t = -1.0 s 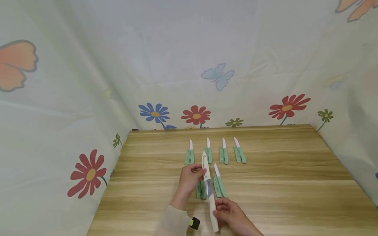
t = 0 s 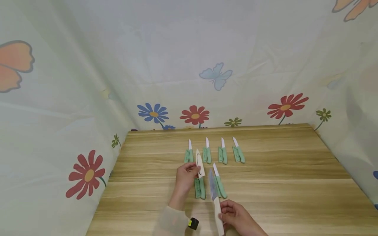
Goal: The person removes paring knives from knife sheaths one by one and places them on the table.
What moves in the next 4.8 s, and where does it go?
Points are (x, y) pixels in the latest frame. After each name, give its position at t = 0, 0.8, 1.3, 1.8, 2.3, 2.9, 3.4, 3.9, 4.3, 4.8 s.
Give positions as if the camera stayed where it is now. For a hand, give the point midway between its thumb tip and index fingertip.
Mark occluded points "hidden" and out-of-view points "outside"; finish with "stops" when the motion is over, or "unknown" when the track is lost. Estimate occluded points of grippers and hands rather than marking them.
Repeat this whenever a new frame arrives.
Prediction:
cream-handled paring knife: (216, 200) (220, 192) (221, 188) (222, 184) (225, 181) (225, 182) (230, 183) (242, 185) stops
cream knife sheath: (200, 164) (210, 180) (212, 186) (216, 190) (218, 193) (221, 195) (222, 192) (229, 189) (234, 191) (237, 191)
left hand: (202, 164) (212, 180) (214, 185) (218, 189) (221, 192) (223, 194) (225, 193) (231, 190) (236, 190) (240, 193)
right hand: (219, 209) (223, 197) (223, 192) (226, 188) (228, 185) (229, 186) (233, 188) (246, 191) stops

